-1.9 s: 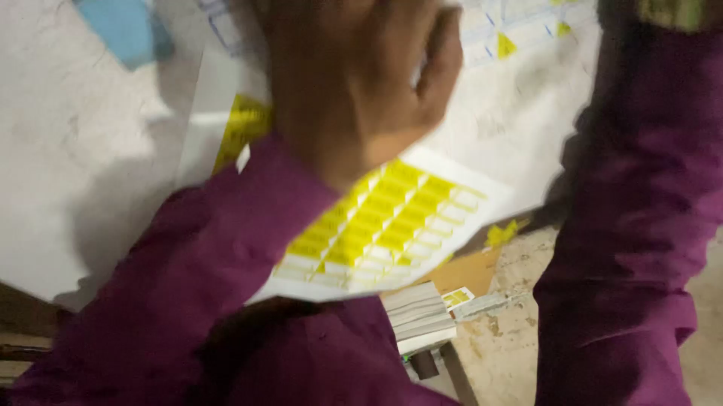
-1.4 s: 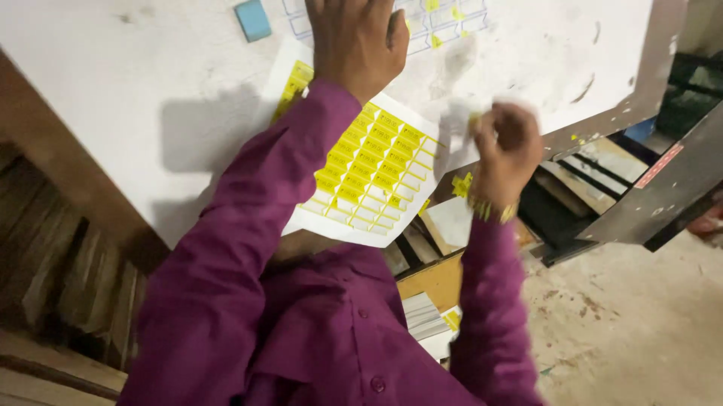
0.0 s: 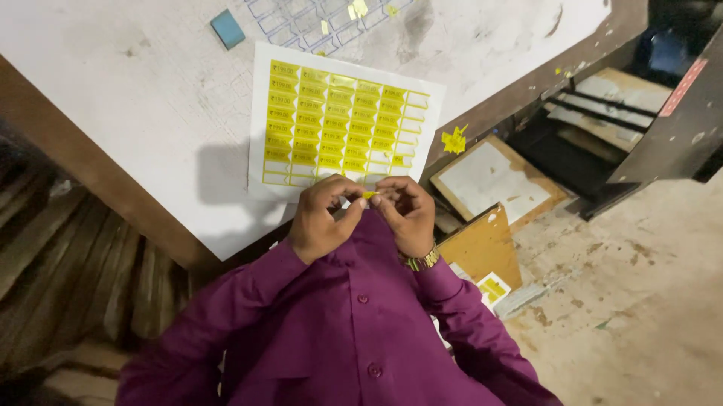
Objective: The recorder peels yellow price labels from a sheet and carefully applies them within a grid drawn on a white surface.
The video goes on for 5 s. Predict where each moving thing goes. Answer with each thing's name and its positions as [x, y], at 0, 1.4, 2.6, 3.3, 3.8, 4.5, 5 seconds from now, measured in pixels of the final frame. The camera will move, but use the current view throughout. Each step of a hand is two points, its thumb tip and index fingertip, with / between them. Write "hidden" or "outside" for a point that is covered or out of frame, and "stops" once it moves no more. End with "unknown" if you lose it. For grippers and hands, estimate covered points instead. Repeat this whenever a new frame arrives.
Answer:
yellow price label: [368, 195] [377, 193] [367, 190] [372, 167] [372, 163] [392, 47] outside
left hand: [363, 201]/[361, 193] [371, 195]/[370, 187] [364, 191]/[360, 189] [363, 175]/[364, 157] [367, 165]/[360, 158] [383, 45]/[376, 29] outside
right hand: [375, 199]/[380, 183] [379, 195]/[389, 172] [372, 195]/[375, 191] [376, 176]/[377, 178] [378, 166]/[387, 156] [400, 63]/[403, 61] outside

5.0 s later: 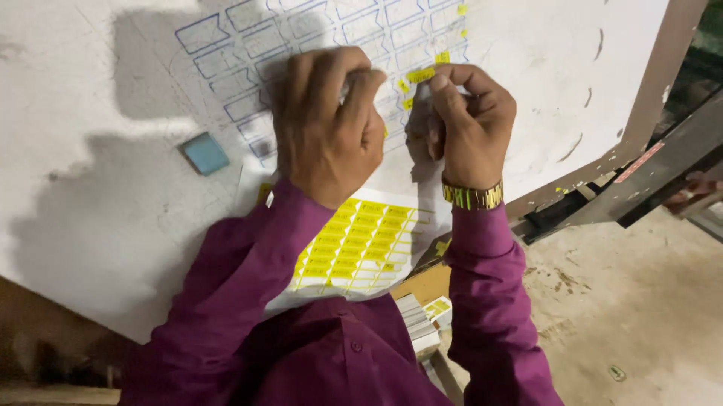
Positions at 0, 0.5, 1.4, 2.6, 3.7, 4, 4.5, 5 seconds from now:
sheet of yellow price labels: [337, 231] [337, 231] [337, 231] [312, 224] [304, 220] [299, 217] [304, 223] [297, 236]
yellow price label: hidden hidden hidden hidden hidden hidden [322, 315] [339, 311]
left hand: [364, 106]/[376, 84] [380, 97]/[392, 78] [388, 110]/[405, 71] [357, 273]/[376, 251] [341, 301]/[346, 300] [336, 305]/[344, 307] [335, 307]/[345, 307] [343, 316]/[351, 314]
right hand: [446, 75]/[436, 83] [444, 69]/[432, 74] [477, 75]/[471, 57] [448, 275]/[472, 282] [356, 291]/[355, 265] [352, 287]/[353, 262] [354, 292]/[355, 268] [359, 311]/[355, 277]

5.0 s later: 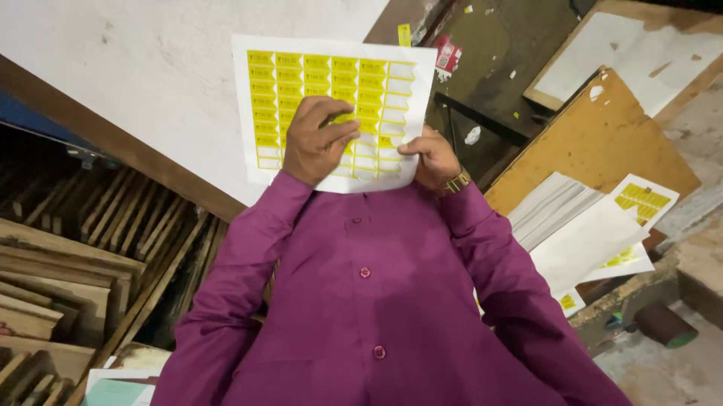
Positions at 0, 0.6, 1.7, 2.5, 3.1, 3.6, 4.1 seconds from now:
sheet of yellow price labels: [331, 115] [328, 114] [322, 113] [322, 107] [317, 103] stops
yellow price label: [342, 124] [327, 139] hidden hidden hidden hidden hidden
left hand: [357, 133]/[356, 122] [355, 126]/[353, 115] [356, 105]/[351, 99] [355, 99]/[354, 80] [341, 96]/[347, 55] [366, 93]/[362, 85] [342, 96]/[337, 86]
right hand: [405, 148]/[388, 117] [403, 149]/[390, 119] [407, 130]/[387, 98] [396, 99]/[431, 42] [389, 88]/[407, 38] [378, 99]/[376, 93] [379, 105]/[372, 97]

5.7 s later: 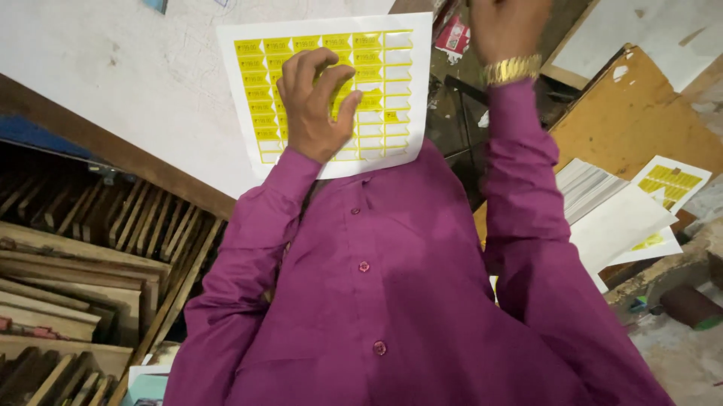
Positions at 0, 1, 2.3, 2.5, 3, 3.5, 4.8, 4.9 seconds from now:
sheet of yellow price labels: [330, 97] [324, 105] [325, 101] [327, 104] [322, 108] [323, 111] [307, 90] [307, 90]
yellow price label: hidden [362, 82] [358, 82] [337, 101] [344, 90] [337, 95] [374, 105] [376, 106]
left hand: [364, 101]/[350, 74] [362, 88]/[360, 81] [352, 93]/[349, 87] [354, 95]/[351, 89] [363, 96]/[355, 87] [347, 90]/[342, 85] [368, 106]/[364, 98] [371, 109]/[367, 104]
right hand: outside [389, 96]/[381, 73] [404, 114]/[384, 82] [406, 112]/[388, 84] [397, 96]/[383, 82] [391, 98]/[385, 81] [380, 103]/[389, 99] [380, 107]/[389, 100]

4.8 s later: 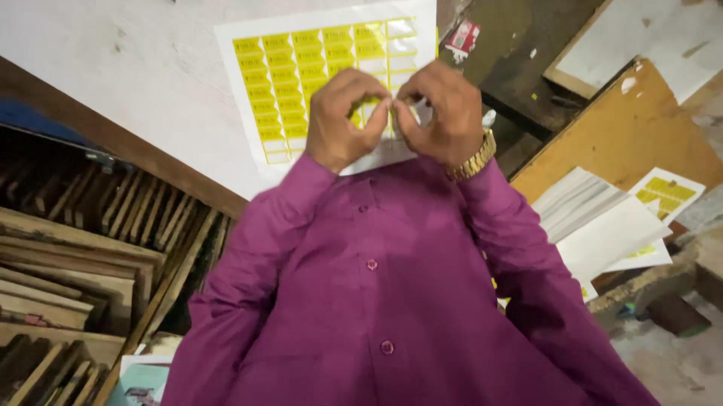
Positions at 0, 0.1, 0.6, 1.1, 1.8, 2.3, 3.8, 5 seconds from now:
yellow price label: [391, 100] [392, 102] [381, 119] [336, 112] [359, 169] [350, 149] outside outside
left hand: [384, 101]/[381, 93] [387, 104]/[384, 99] [374, 119]/[379, 114] [324, 118]/[336, 114] [339, 175]/[350, 169] [345, 155]/[337, 140] outside outside
right hand: [397, 99]/[407, 95] [397, 103]/[408, 96] [396, 128]/[403, 124] outside [365, 175]/[366, 170] [355, 159]/[358, 151] outside outside

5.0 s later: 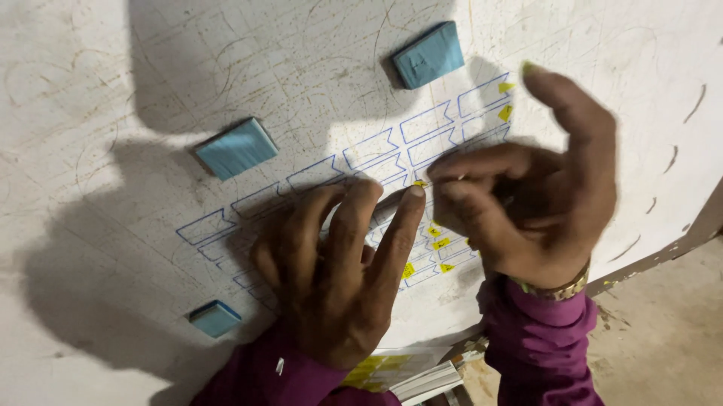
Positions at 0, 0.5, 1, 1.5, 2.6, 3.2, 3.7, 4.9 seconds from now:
sheet of yellow price labels: [373, 370] [373, 370] [373, 370] [373, 370] [373, 370] [373, 370] [373, 370] [356, 364]
left hand: [379, 224]/[411, 189] [378, 226]/[424, 185] [368, 214]/[417, 173] [404, 205]/[430, 172] [416, 207]/[430, 166] [402, 209]/[432, 165] [398, 212]/[413, 189] outside
right hand: [475, 169]/[551, 79] [516, 144]/[520, 145] [480, 157]/[477, 147] [482, 152]/[475, 157] [473, 152]/[474, 141] [517, 125]/[514, 102] [456, 139]/[507, 92] [408, 379]/[413, 363]

